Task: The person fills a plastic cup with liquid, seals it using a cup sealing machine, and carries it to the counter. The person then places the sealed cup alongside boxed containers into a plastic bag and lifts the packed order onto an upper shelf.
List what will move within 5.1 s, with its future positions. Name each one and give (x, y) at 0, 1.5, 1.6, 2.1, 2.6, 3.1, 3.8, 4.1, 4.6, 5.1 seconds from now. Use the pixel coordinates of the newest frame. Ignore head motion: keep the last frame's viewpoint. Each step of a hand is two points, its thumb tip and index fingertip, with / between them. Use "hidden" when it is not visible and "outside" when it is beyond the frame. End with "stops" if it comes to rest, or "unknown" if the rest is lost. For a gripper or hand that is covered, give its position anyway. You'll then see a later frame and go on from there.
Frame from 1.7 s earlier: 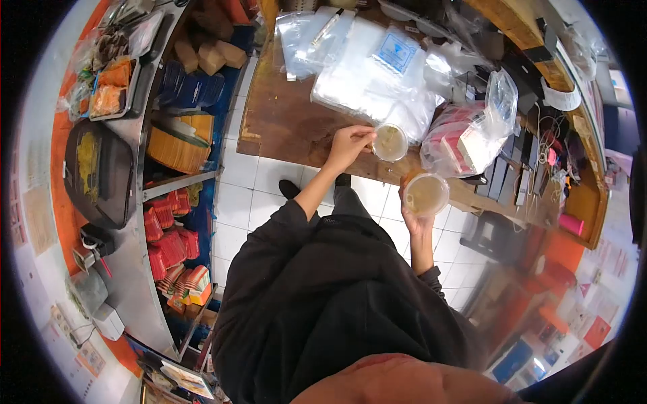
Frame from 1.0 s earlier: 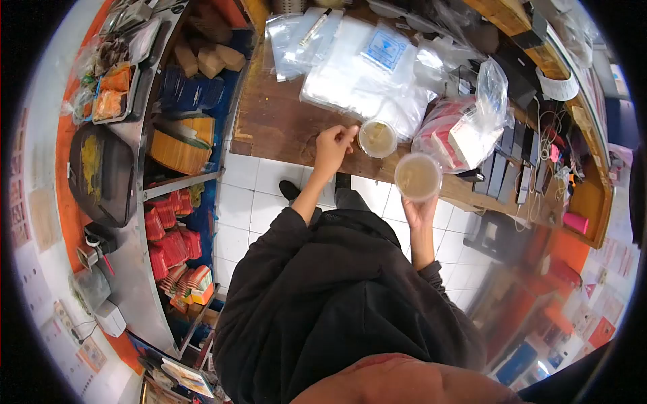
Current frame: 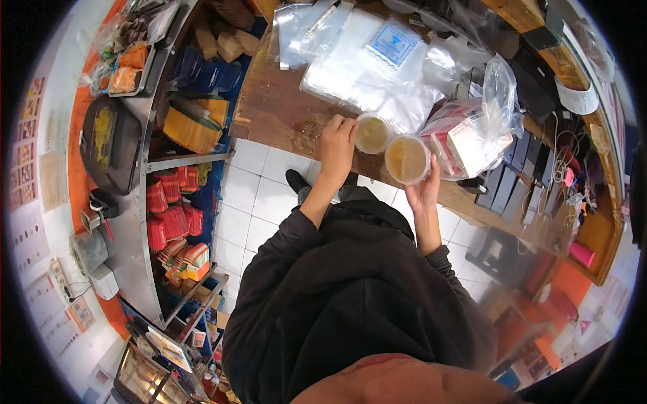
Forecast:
sealed plastic cup of tea: (407, 160) (382, 135) stops
white paper napkins: hidden hidden (113, 9) outside outside (250, 80) (306, 258) (295, 225) (292, 167) (294, 137)
left hand: (354, 126)/(354, 125) (219, 200)/(225, 200) (201, 213)/(201, 204) (163, 137)/(167, 137) (165, 141)/(169, 141) (180, 176)/(184, 176) (181, 189)/(184, 189) (197, 201)/(199, 202) (191, 201)/(194, 200) (192, 185)/(195, 183)
right hand: (434, 157)/(416, 145) (184, 40)/(179, 37) (165, 19)/(161, 19) outside outside (292, 108)/(306, 85) (315, 249)/(318, 250) (308, 234)/(313, 215) (291, 179)/(290, 165) (289, 143)/(282, 123)

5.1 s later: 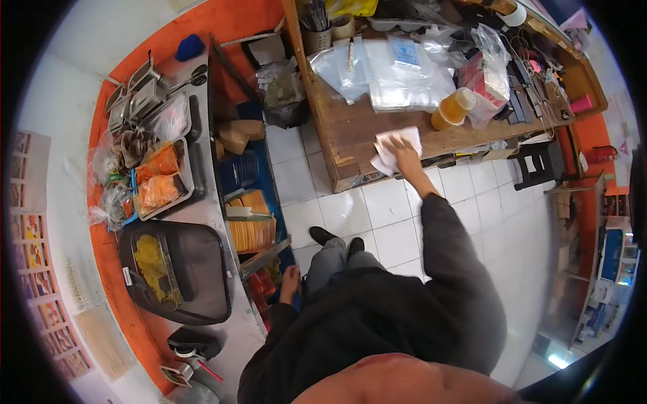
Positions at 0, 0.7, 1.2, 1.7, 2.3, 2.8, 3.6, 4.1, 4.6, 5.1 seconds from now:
white paper napkins: (396, 148) (267, 41) (275, 80) (275, 80) (275, 80) (275, 80) (275, 80) (275, 80) (275, 80) hidden
clear plastic bag: (334, 73) (334, 73) (334, 73) (334, 73) (334, 73) (337, 75) (343, 52) (392, 21) (386, 147) (407, 179)
left hand: (297, 268)/(298, 266) (241, 195)/(245, 191) (248, 182)/(251, 180) (250, 177)/(250, 173) (279, 222)/(282, 222) (336, 79)/(329, 83) (349, 87)/(345, 75) (367, 70)/(362, 69) (392, 143)/(400, 140) (403, 223)/(394, 206)
right hand: (398, 154)/(384, 141) (257, 40)/(263, 26) (278, 86)/(272, 73) (267, 124)/(266, 119) (357, 88)/(353, 83) (359, 79)/(353, 70) (356, 8)/(354, 16) (413, 11)/(402, 12) (410, 156)/(406, 133) (408, 209)/(401, 213)

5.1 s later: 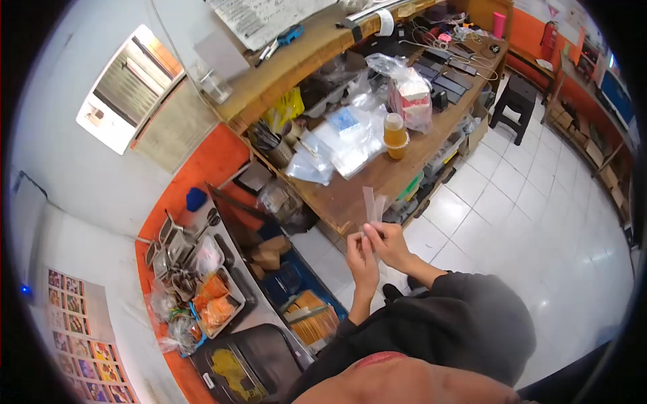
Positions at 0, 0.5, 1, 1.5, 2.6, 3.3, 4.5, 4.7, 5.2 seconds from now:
clear plastic bag: (372, 210) (476, 241) (569, 249) (563, 189) (507, 114) (505, 139) (465, 72) stops
left hand: (379, 239)/(368, 232) (468, 240)/(463, 230) (565, 227)/(556, 241) (556, 174)/(552, 189) (500, 124)/(506, 138) (493, 150)/(491, 154) (462, 84)/(462, 88) (463, 79)/(463, 83) (465, 83)/(462, 77)
right hand: (367, 226)/(369, 232) (480, 224)/(474, 234) (566, 220)/(562, 229) (554, 170)/(551, 179) (494, 109)/(494, 113) (496, 137)/(498, 133) (474, 73)/(472, 71) stops

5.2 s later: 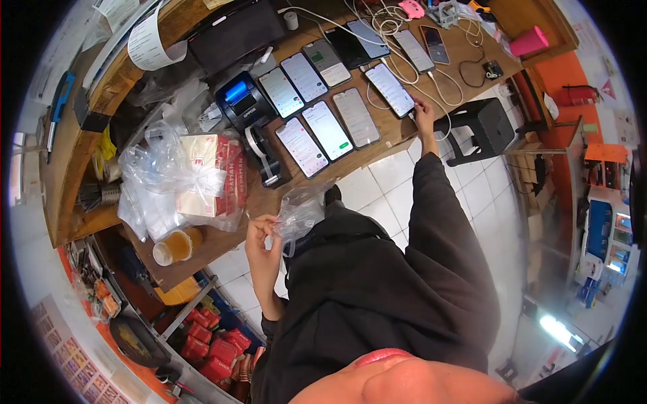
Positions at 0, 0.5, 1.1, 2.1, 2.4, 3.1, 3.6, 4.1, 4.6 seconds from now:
clear plastic bag: (300, 212) (307, 218) (299, 216) (303, 210) (312, 205) (311, 210) (313, 209) (310, 209) (320, 203)
left hand: (276, 237)/(271, 235) (285, 224)/(288, 218) (278, 218)/(281, 215) (284, 211)/(286, 209) (293, 206)/(297, 203) (293, 210)/(295, 207) (295, 209)/(297, 207) (292, 212)/(294, 205) (297, 202)/(296, 205)
right hand: (413, 103)/(411, 96) (403, 99)/(412, 96) (399, 84)/(396, 77) (412, 98)/(412, 93) (411, 105)/(410, 96) (405, 97)/(407, 92) (406, 91)/(409, 93) (381, 82)/(391, 72) (338, 195)/(338, 185)

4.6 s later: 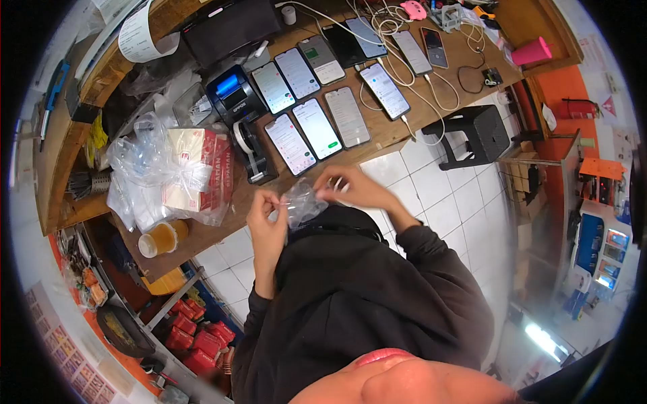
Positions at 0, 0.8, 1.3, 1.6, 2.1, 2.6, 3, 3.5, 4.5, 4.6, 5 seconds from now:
clear plastic bag: (302, 204) (314, 230) (315, 227) (321, 203) (262, 196) (281, 202) (286, 209) (220, 254) (177, 300) (171, 297) (170, 307)
left hand: (279, 202)/(278, 205) (309, 221)/(306, 221) (303, 229)/(302, 229) (303, 205)/(293, 204) (253, 214)/(245, 208) (268, 206)/(261, 207) (279, 215)/(289, 208) (205, 258)/(197, 258) (163, 292)/(166, 301) (152, 294)/(156, 302) (155, 306)/(155, 312)
right hand: (321, 198)/(322, 187) (320, 219)/(325, 213) (319, 224)/(336, 221) (320, 206)/(328, 193) (404, 102)/(410, 96) (394, 107)/(405, 100) (285, 222)/(286, 208) (229, 247)/(229, 239) (180, 301)/(180, 294) (185, 294)/(192, 293) (187, 301)/(178, 296)

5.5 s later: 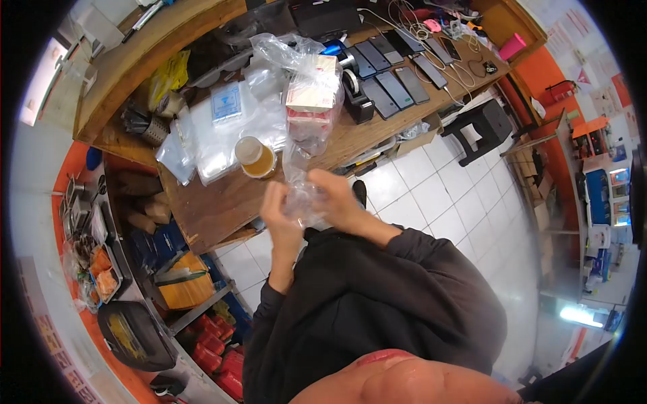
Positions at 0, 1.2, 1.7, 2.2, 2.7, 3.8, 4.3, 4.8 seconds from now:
sealed plastic cup of tea: (263, 168) (263, 168) (263, 168) hidden hidden (264, 169) (270, 181) (273, 165)
clear plastic bag: (302, 197) (321, 182) (264, 164) (252, 161) (252, 173) (257, 156) (274, 181) (276, 166)
left hand: (292, 192)/(286, 201) (264, 215)/(279, 202) (240, 161)/(248, 160) (238, 166)/(230, 156) (244, 171)/(246, 164) (230, 157)/(242, 152) (259, 172)/(259, 159) (255, 156)/(248, 156)
right hand: (307, 193)/(315, 186) (306, 145)/(304, 143) (286, 118)/(271, 135) (261, 138)/(263, 135) (270, 160)/(268, 154) (256, 173)/(260, 133) (260, 148)/(264, 175) (278, 142)/(282, 143)

